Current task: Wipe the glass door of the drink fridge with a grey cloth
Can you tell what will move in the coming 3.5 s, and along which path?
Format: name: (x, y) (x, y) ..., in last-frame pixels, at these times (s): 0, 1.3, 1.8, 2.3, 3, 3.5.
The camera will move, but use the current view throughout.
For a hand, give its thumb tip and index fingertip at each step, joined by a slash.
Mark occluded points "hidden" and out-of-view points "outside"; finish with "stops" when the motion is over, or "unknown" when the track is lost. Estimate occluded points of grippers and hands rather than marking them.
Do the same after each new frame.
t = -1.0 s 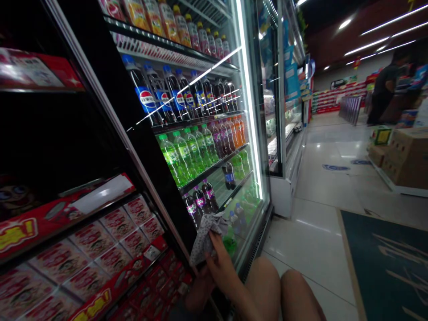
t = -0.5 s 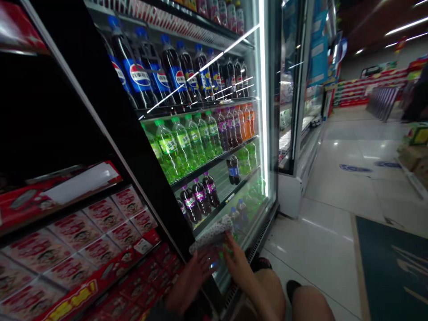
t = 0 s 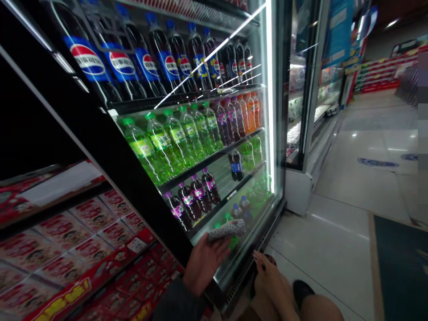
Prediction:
grey dotted cloth: (226, 232) (161, 173) (176, 196) (168, 186) (187, 157) (216, 153)
left hand: (209, 233)/(219, 233) (149, 197)/(149, 183) (165, 210)/(173, 207) (180, 192)/(152, 181) (204, 177)/(194, 154) (219, 168)/(214, 142)
right hand: (257, 260)/(253, 254) (278, 267)/(276, 265) (279, 268)/(274, 264) (287, 273)/(280, 268) (287, 275)/(282, 270) (290, 278)/(287, 275)

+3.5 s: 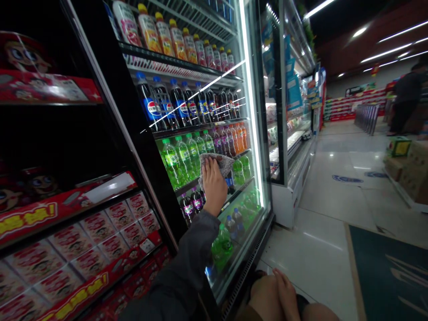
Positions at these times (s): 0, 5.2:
grey dotted cloth: (215, 168) (173, 156)
left hand: (218, 178)/(214, 160) (194, 161)/(197, 145)

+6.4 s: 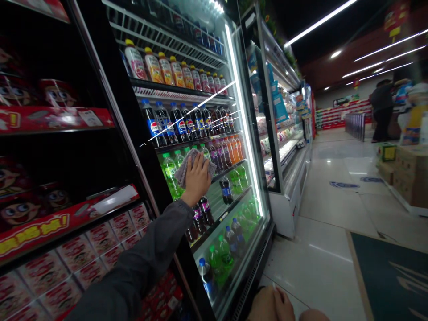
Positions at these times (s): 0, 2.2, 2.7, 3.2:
grey dotted cloth: (195, 168) hidden (215, 214) (164, 226)

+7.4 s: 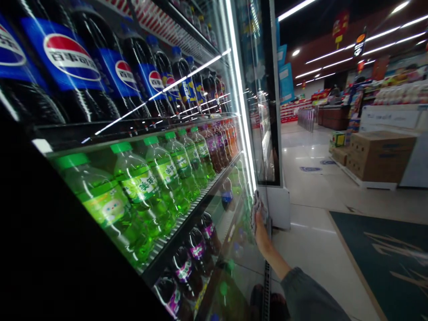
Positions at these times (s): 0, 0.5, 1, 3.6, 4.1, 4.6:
grey dotted cloth: (258, 212) (253, 272) hidden (221, 246) outside (131, 296)
right hand: (255, 208)/(253, 196) (261, 253)/(246, 244) unknown

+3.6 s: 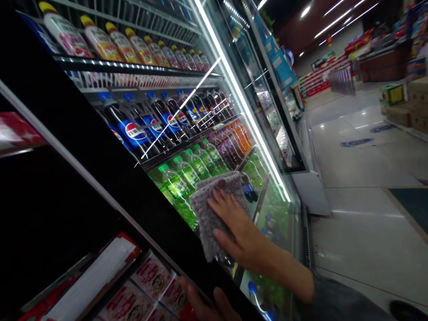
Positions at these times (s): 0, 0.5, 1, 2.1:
grey dotted cloth: (219, 210) (181, 234) (179, 219) (206, 171)
right hand: (215, 233)/(206, 202) (177, 273)/(161, 237) (177, 250)/(161, 213) (195, 179)/(201, 147)

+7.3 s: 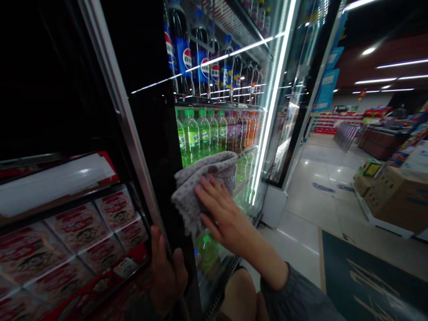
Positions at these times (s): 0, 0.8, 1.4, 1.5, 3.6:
grey dotted cloth: (204, 188) (156, 164) (252, 158) (250, 160) (220, 199)
right hand: (202, 214)/(192, 185) (160, 202)/(161, 135) (246, 152)/(250, 142) (246, 153)/(249, 141) (215, 213)/(214, 191)

